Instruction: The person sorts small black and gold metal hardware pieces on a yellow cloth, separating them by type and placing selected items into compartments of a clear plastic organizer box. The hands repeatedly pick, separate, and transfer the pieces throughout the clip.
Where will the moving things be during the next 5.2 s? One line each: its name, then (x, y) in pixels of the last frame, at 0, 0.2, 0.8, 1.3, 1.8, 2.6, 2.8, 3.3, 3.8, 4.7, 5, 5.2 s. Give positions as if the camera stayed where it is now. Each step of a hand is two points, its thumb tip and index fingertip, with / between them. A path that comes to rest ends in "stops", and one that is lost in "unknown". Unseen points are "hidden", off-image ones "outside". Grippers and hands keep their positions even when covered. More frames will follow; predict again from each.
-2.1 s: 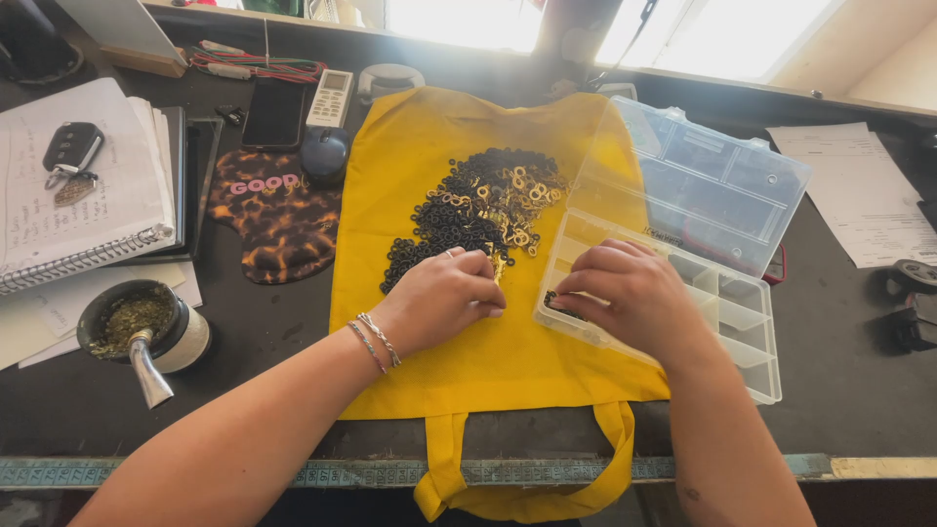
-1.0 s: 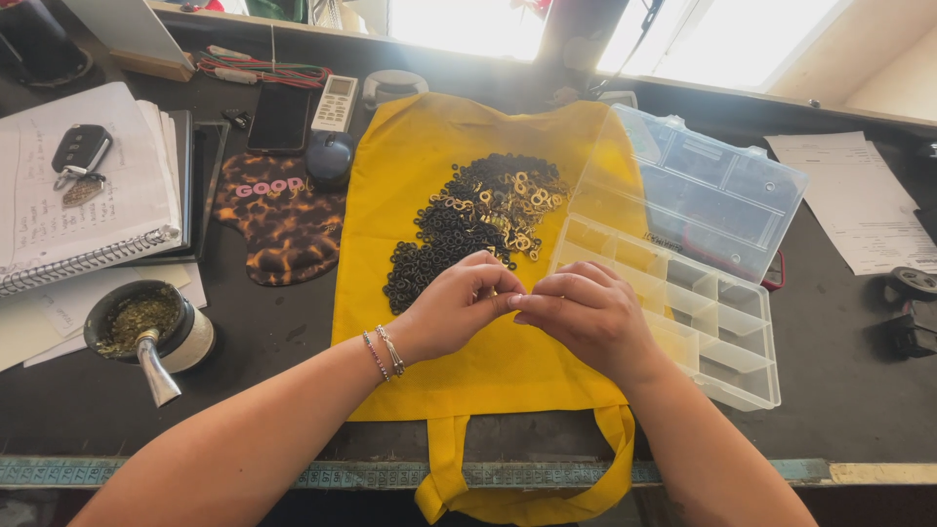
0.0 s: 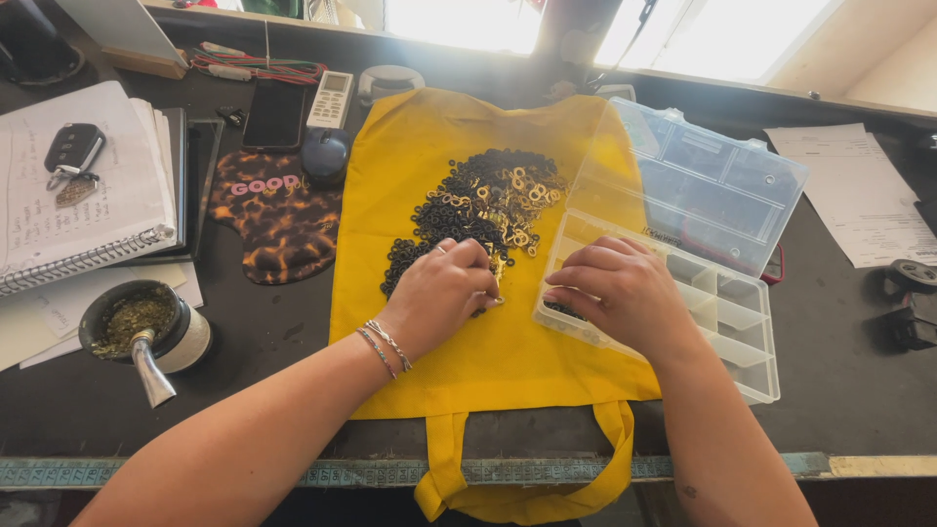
small gold metal piece: hidden hidden hidden hidden hidden hidden (500, 306) (410, 205) (394, 213) stops
left hand: (494, 299)/(492, 296) (498, 286)/(493, 281) (497, 291)/(515, 275) (465, 288)/(460, 280) (466, 282)/(456, 280) (492, 312)/(486, 304) (494, 302)/(495, 297) (414, 214)/(413, 188) (383, 206)/(399, 190) (480, 286)/(483, 287) (470, 285)/(482, 283) (471, 294)/(479, 287)
right hand: (552, 295)/(555, 285) (525, 308)/(524, 292) (538, 303)/(541, 295) (561, 296)/(557, 289) (542, 304)/(539, 285) (535, 321)/(542, 310) stops

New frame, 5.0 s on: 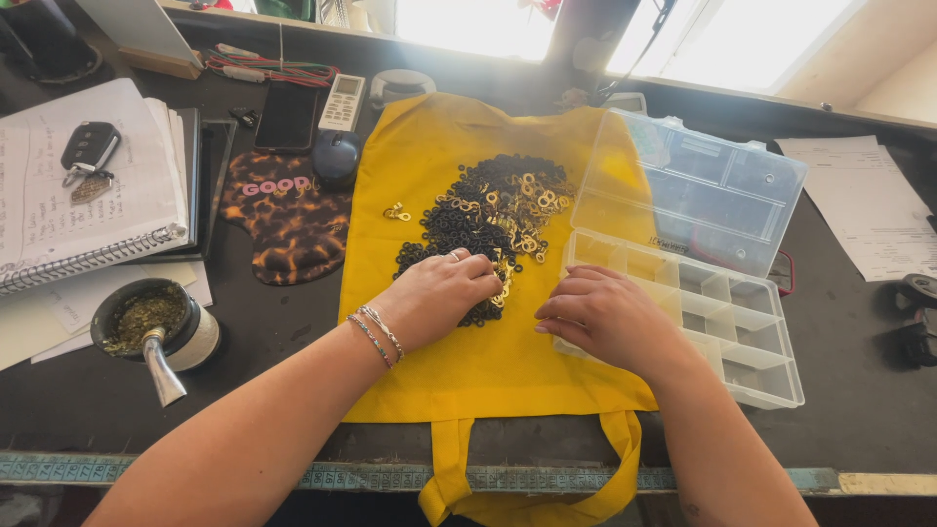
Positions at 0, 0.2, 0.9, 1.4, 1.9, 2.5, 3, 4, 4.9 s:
small gold metal piece: hidden hidden hidden (498, 312) (392, 210) hidden hidden hidden hidden
small gold metal piece: hidden hidden hidden hidden hidden hidden hidden (503, 303) (397, 211)
left hand: (479, 291)/(490, 289) (479, 299)/(487, 293) (500, 332)/(504, 315) (506, 316)/(496, 307) (398, 213)/(398, 202) (493, 313)/(483, 304) (482, 344)/(479, 318) (505, 326)/(492, 302) (400, 214)/(401, 201)
right hand: (544, 328)/(548, 321) (543, 327)/(547, 319) (543, 327)/(546, 320) (523, 330)/(526, 316) (523, 332)/(525, 319) (517, 337)/(517, 318) (502, 325)/(506, 315) (513, 310)/(511, 294) (500, 327)/(492, 317)

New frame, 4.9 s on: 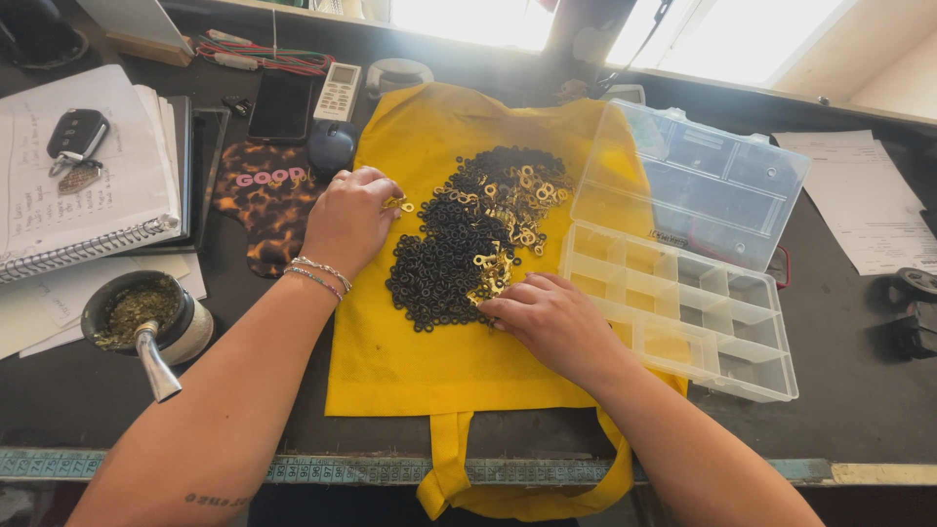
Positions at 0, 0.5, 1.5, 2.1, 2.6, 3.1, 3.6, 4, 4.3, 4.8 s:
small gold metal piece: hidden hidden hidden (497, 304) (492, 298) (386, 206) hidden hidden hidden hidden
small gold metal piece: hidden hidden hidden hidden hidden (504, 305) (504, 307) (393, 202) hidden hidden
left hand: (397, 206)/(398, 193) (502, 320)/(504, 285) (486, 293)/(485, 295) (492, 305)/(478, 301) (483, 296)/(473, 294) (383, 212)/(377, 203) (505, 297)/(502, 301) (392, 207)/(382, 204) (473, 288)/(475, 272) (471, 297)/(460, 293)
right hand: (498, 321)/(490, 311) (504, 310)/(502, 298) (505, 309)/(504, 300) (504, 313)/(503, 297) (503, 308)/(504, 294) (507, 313)/(511, 302) (507, 309)/(513, 298) (507, 310)/(509, 301) (509, 311)/(509, 301) (508, 305)/(503, 284)

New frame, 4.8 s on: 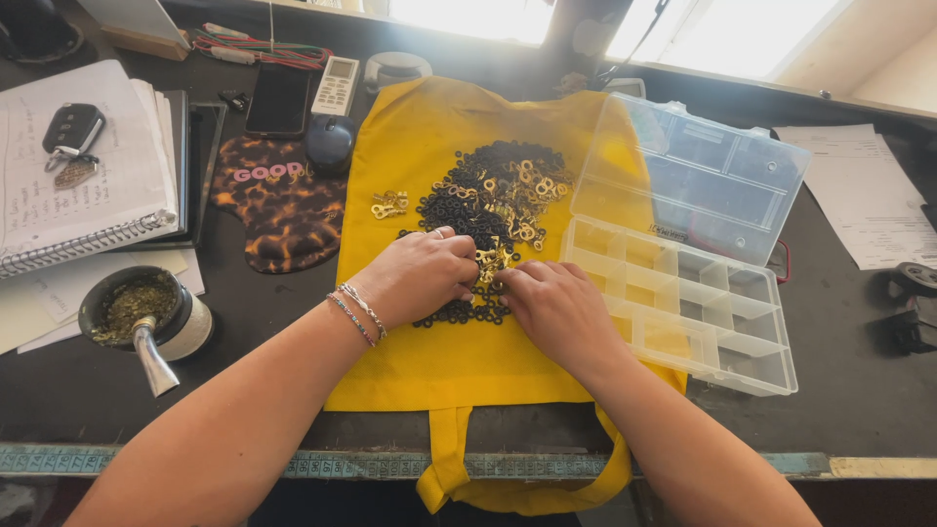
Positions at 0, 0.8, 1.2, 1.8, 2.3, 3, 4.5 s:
small gold metal piece: hidden (462, 296) (462, 296) (461, 295) (479, 281) (393, 193) hidden
left hand: (470, 292)/(459, 288) (401, 196)/(391, 197) (375, 202)/(372, 186) (415, 206)/(418, 194) (478, 280)/(479, 271) (393, 195)/(389, 181) (400, 184)/(395, 185)
right hand: (507, 299)/(502, 279) (510, 300)/(507, 279) (502, 295)/(502, 287) (469, 291)/(470, 286) (487, 284)/(482, 275) (500, 286)/(500, 276) (511, 275)/(511, 263)

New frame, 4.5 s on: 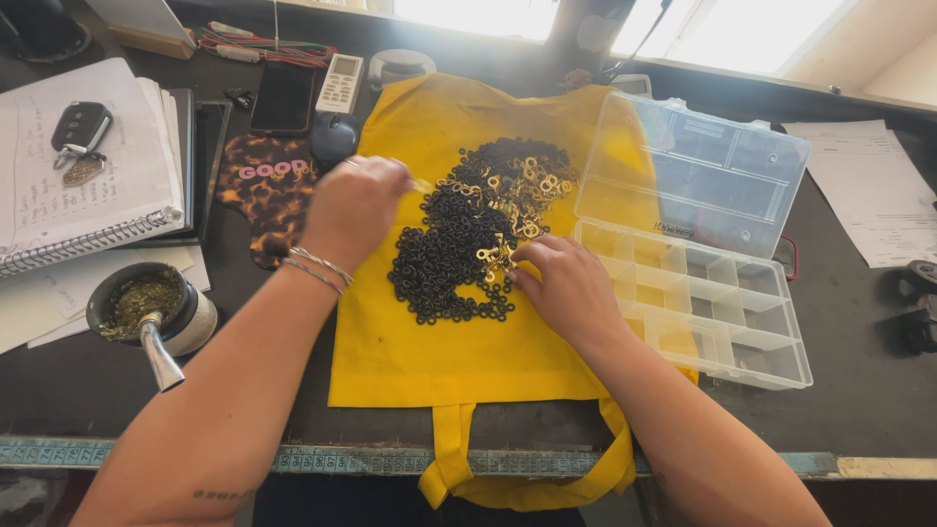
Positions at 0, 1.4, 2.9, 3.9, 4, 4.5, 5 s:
small gold metal piece: hidden hidden hidden hidden hidden (494, 271) (395, 188)
left hand: (405, 181)/(400, 183) (410, 199)/(409, 200) (380, 183)/(373, 182) (374, 200)/(371, 197) (375, 199)/(372, 200) (487, 266)/(478, 249) (390, 185)/(391, 176)

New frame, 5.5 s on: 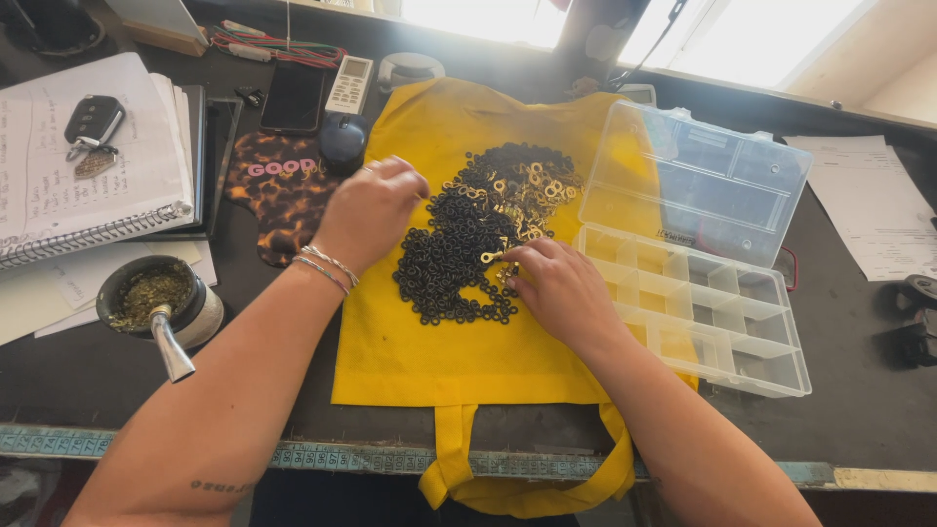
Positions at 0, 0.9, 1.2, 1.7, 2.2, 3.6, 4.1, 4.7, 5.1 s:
small gold metal piece: hidden hidden hidden hidden (509, 265) (509, 265) (395, 187) hidden hidden
left hand: (416, 196)/(420, 190) (510, 275)/(494, 269) (415, 186)/(407, 185) (397, 196)/(379, 197) (507, 274)/(502, 268) (502, 270)/(494, 271) (391, 196)/(382, 193) (480, 246)/(471, 232) (497, 282)/(483, 269)
right hand: (514, 281)/(507, 261) (513, 279)/(514, 270) (505, 286)/(506, 272) (514, 272)/(515, 265) (517, 265)/(517, 262) (513, 273)/(511, 258) (528, 276)/(520, 271) stops

